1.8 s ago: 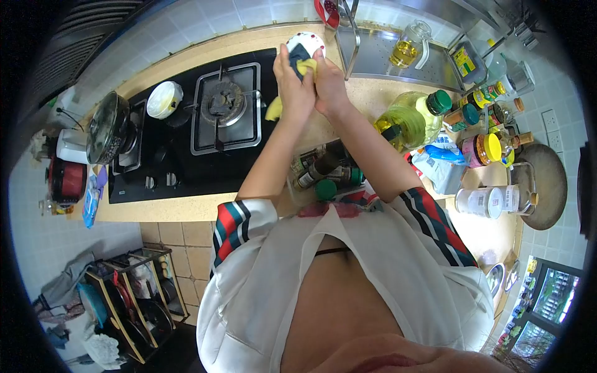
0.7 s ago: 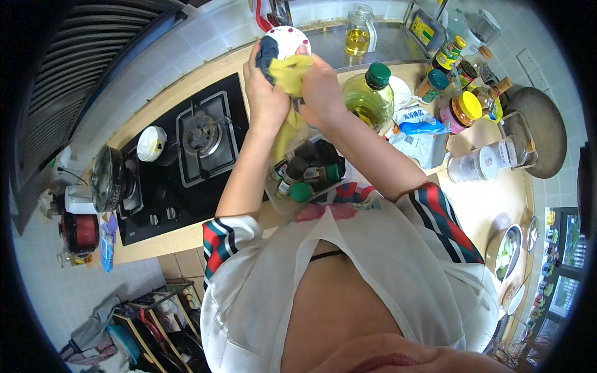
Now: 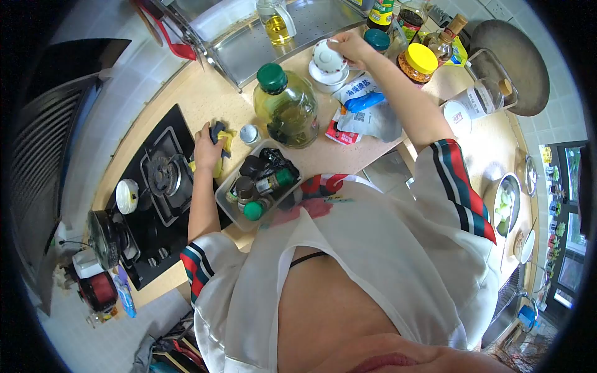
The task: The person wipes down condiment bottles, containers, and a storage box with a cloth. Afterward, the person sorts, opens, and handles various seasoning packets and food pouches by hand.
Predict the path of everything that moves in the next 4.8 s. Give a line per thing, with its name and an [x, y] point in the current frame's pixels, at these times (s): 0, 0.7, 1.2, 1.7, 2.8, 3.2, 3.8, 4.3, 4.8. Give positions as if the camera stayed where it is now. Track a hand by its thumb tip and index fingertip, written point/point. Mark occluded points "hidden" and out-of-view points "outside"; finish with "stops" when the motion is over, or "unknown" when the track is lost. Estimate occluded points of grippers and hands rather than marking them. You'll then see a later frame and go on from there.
yellow and dark gray cloth: [221, 140] [224, 137] [224, 137] [225, 138] [221, 54] [190, 95] [209, 78] [183, 87] [197, 80]
white floral ceramic lid: [328, 58] [328, 64] [330, 70] [326, 69] [231, 53] [182, 54] [196, 49] [192, 43] [197, 53]
white floral ceramic jar with spoon: [327, 76] [327, 76] [327, 76] [327, 76] [232, 50] [165, 85] [183, 63] [171, 66] [177, 76]
right hand: [326, 43]/[326, 47] [330, 51]/[331, 53] [333, 61]/[337, 55] [326, 71]/[322, 63] [238, 52]/[213, 38] [184, 75]/[180, 60] [170, 67]/[197, 42] [160, 59]/[186, 53] [171, 70]/[194, 62]

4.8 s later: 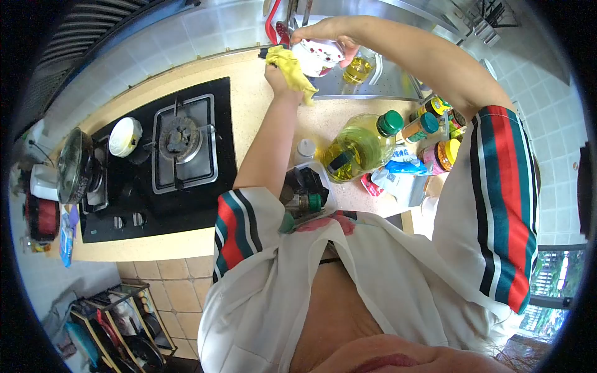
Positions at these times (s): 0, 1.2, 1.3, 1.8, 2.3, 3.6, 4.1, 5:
yellow and dark gray cloth: [289, 70] [287, 81] [290, 77] [268, 95] [284, 72] [241, 80] [257, 96] [235, 86]
white floral ceramic lid: [320, 50] [294, 33] [291, 31] [284, 47] [284, 31] [262, 37] [285, 59] [351, 50]
white floral ceramic jar with spoon: [315, 60] [300, 50] [299, 50] [285, 71] [298, 54] [268, 59] [282, 72] [345, 60]
left hand: [274, 54]/[289, 43] [285, 50]/[292, 39] [277, 44]/[293, 34] [312, 52]/[314, 40] [271, 47]/[283, 38] [268, 40]/[278, 36] [267, 56]/[279, 55] [250, 63]/[243, 68]
right hand: [290, 46]/[307, 55] [307, 60]/[286, 26] [303, 58]/[284, 22] [306, 73]/[272, 34] [288, 60]/[277, 32] [253, 67]/[269, 38] [256, 80]/[270, 56] [335, 61]/[332, 39]

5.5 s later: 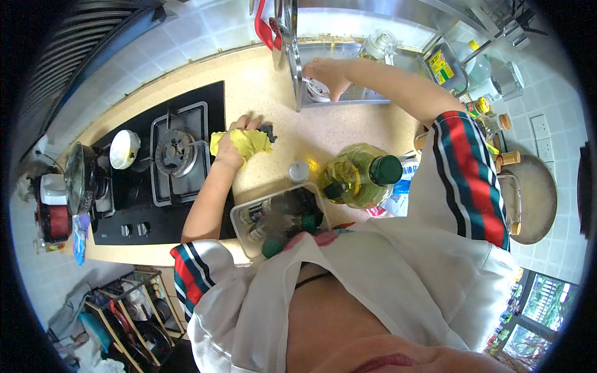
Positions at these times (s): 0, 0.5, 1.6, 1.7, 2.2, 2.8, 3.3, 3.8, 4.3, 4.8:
yellow and dark gray cloth: [246, 142] [253, 137] [251, 142] [250, 143] [253, 142] [252, 115] [377, 173] [396, 143] [439, 115] [403, 201]
glass oil cruet: [376, 50] [376, 50] [376, 59] [376, 63] [363, 75] [371, 75] stops
large oil bottle with green cap: [359, 175] [359, 175] [359, 175] [359, 175] [359, 175] [359, 175] [378, 179] [386, 189] [424, 207] [479, 185]
left hand: [257, 137]/[259, 118] [259, 137]/[253, 122] [253, 149]/[260, 132] [253, 147]/[259, 129] [254, 150]/[258, 129] [266, 110]/[257, 90] [402, 184]/[378, 133] [422, 148]/[399, 100] [476, 124]/[475, 133] [429, 180]/[429, 171]
right hand: [336, 99]/[300, 77] [330, 101]/[301, 66] [372, 66]/[375, 67] [370, 71]/[368, 68] [359, 89]/[359, 86] [348, 234]/[347, 218] [333, 209]/[352, 177] [380, 189]/[389, 173] [447, 200]/[439, 208] [493, 182]/[482, 188]

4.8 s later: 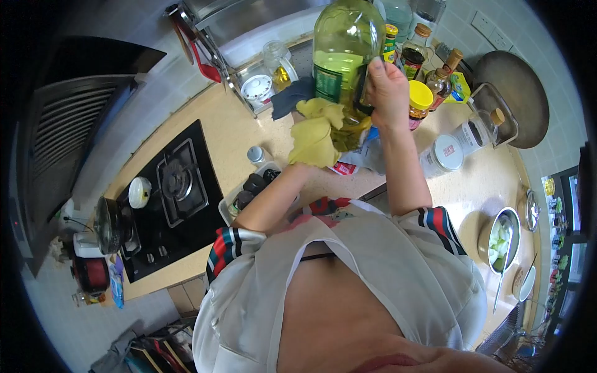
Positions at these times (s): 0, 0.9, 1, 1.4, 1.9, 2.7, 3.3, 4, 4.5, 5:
yellow and dark gray cloth: [312, 126] [310, 117] [311, 119] [294, 139] [294, 134] [292, 115] [302, 86] [307, 113] [307, 109] [294, 135]
large oil bottle with green cap: [347, 67] [347, 46] [344, 40] [316, 26] [263, 38] [250, 43] stops
small jar with teal lid: [377, 85] [377, 85] [377, 85] [377, 85] [377, 85] [377, 85] [323, 78] [328, 74] [319, 43] [282, 41]
left hand: [316, 96]/[326, 94] [315, 95]/[324, 94] [311, 97]/[316, 96] [293, 127]/[289, 129] [299, 130]/[297, 127] [301, 116]/[297, 108] [316, 76]/[307, 71] [308, 92]/[318, 90] [299, 90]/[308, 90] [289, 126]/[292, 125]
right hand: [372, 59]/[372, 73] [345, 51]/[353, 60] [343, 45]/[353, 55] [336, 19]/[327, 27] [279, 32]/[274, 40] [368, 97]/[388, 90] [317, 91]/[333, 68] [322, 79]/[330, 74] [312, 58]/[325, 42] [280, 54]/[289, 42]

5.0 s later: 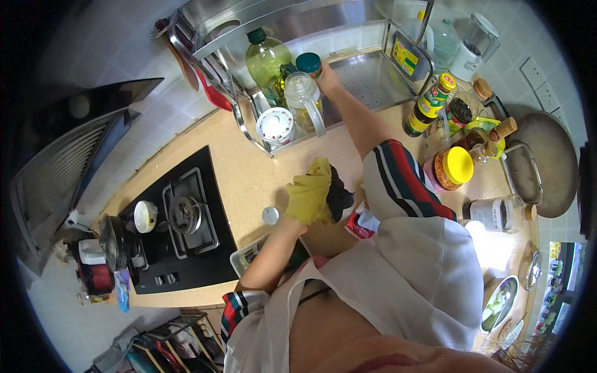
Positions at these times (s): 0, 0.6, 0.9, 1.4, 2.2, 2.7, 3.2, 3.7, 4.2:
yellow and dark gray cloth: [315, 194] [325, 181] [312, 179] [355, 137] [342, 198] [338, 211] [335, 186] [308, 204] [314, 204]
oyster sauce bottle with yellow-green label: [429, 104] [437, 101] [428, 101] [344, 197] [329, 113] [373, 206] [374, 148] [333, 48] [329, 61]
left hand: [311, 185]/[314, 180] [336, 170]/[332, 162] [328, 160]/[322, 150] [376, 127]/[390, 108] [358, 194]/[367, 170] [358, 213]/[368, 189] [338, 168]/[354, 169] [320, 220]/[323, 188] [322, 208]/[337, 182]
right hand: [304, 81]/[316, 64] [424, 111]/[456, 112] [407, 110]/[431, 108] [333, 227]/[323, 188] [329, 202]/[342, 170] [389, 141]/[366, 116] [361, 111]/[378, 93] [318, 25]/[326, 19] [357, 52]/[375, 45]

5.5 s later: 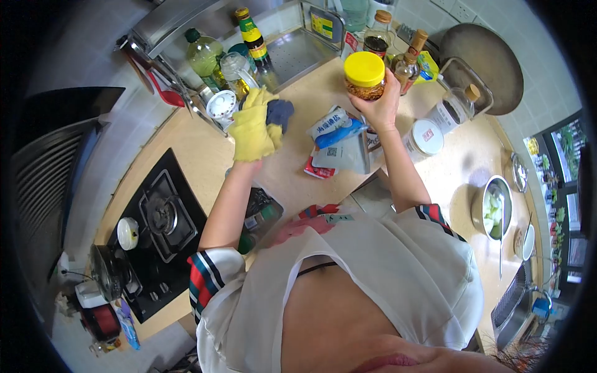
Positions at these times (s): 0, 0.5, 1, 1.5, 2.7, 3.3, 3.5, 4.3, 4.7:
yellow and dark gray cloth: [258, 123] [248, 86] [268, 132] [265, 134] [259, 142] [279, 123] [286, 128] [256, 142] [237, 136]
chili sauce jar with yellow lid: [365, 78] [278, 128] [278, 95] [289, 100] [262, 57] [266, 60] stops
silver-gray food pouch: [343, 155] [343, 155] [343, 155] [343, 155] [343, 155] [343, 155] [345, 151] [319, 145] [322, 144]
left hand: [274, 118]/[270, 90] [271, 84]/[276, 78] [284, 123]/[264, 107] [267, 116]/[291, 108] [264, 143]/[263, 138] [286, 126]/[288, 117] [284, 131]/[282, 122] [255, 146]/[252, 137] [235, 142]/[233, 135]
right hand: [353, 95]/[385, 70] [282, 144]/[285, 89] [277, 106]/[283, 84] [287, 128]/[306, 69] [264, 66]/[287, 40] [374, 154]/[379, 150] [361, 163]/[367, 159] [328, 142]/[340, 116] [344, 105]/[352, 92]

